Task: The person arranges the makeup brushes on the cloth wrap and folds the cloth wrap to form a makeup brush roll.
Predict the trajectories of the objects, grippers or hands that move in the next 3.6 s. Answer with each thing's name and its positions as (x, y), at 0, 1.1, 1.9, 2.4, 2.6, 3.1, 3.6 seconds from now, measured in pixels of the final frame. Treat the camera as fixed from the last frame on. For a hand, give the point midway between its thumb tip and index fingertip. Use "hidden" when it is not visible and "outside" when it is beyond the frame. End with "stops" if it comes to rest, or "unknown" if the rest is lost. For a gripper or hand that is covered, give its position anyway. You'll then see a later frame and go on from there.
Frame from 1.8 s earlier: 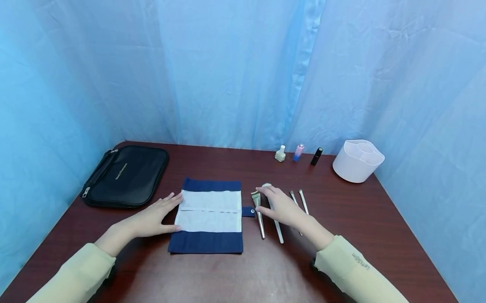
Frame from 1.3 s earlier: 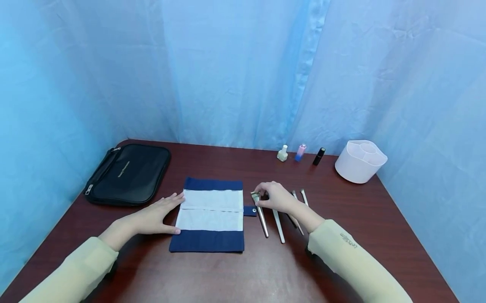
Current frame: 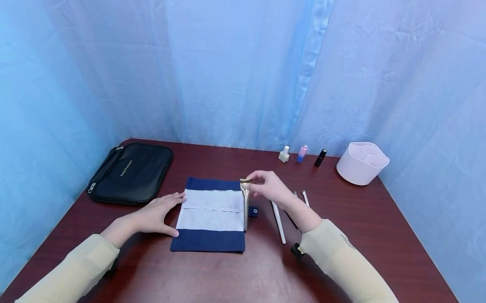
gold angled makeup brush: (246, 205) (200, 179) (193, 195) (192, 205) (192, 208) (191, 214) (192, 214)
right hand: (249, 184) (211, 160) (203, 174) (202, 185) (200, 189) (201, 192) (229, 181)

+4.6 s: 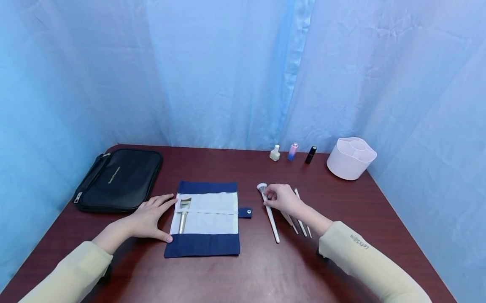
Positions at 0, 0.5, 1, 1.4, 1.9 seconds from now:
large white makeup brush: (270, 214) (269, 214) (261, 208) (246, 190) (223, 175)
right hand: (267, 198) (266, 199) (259, 192) (245, 174) (223, 158)

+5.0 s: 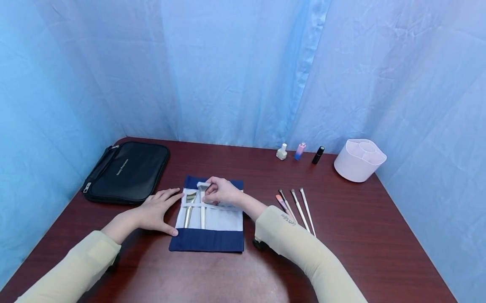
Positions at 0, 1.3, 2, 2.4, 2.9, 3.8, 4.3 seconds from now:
small pink makeup brush: (286, 208) (286, 208) (287, 209) (283, 207) (274, 202) (245, 182) (223, 179)
right hand: (208, 191) (275, 197) (283, 204) (282, 204) (274, 200) (246, 174) (227, 170)

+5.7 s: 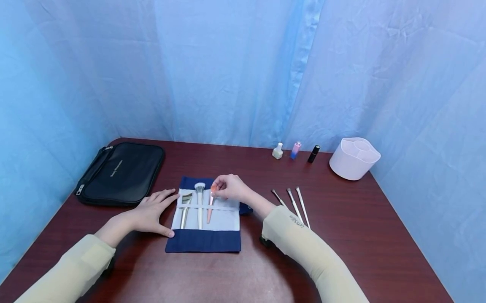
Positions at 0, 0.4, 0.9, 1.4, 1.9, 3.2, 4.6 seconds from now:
small pink makeup brush: (211, 205) (210, 211) (210, 215) stops
thin beige makeup brush with dark tip: (283, 204) (283, 204) (283, 204) (283, 204) (283, 204) (288, 209) (239, 179)
right hand: (217, 191) (216, 199) (216, 199) (234, 187) (265, 187) (280, 196) (237, 160)

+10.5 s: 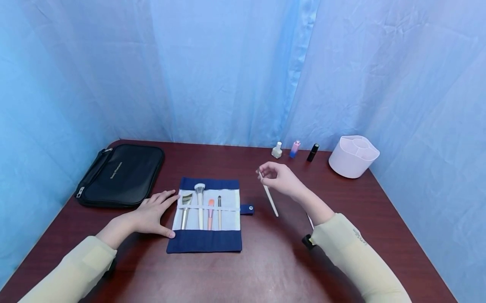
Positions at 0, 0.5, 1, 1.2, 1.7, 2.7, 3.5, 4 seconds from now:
thin white makeup brush with gray tip: (268, 194) (244, 182) (230, 181) (230, 182) (229, 187) (227, 211) (226, 215) (226, 215)
right hand: (263, 176) (245, 163) (236, 162) (235, 162) (233, 168) (231, 192) (242, 181) (274, 171)

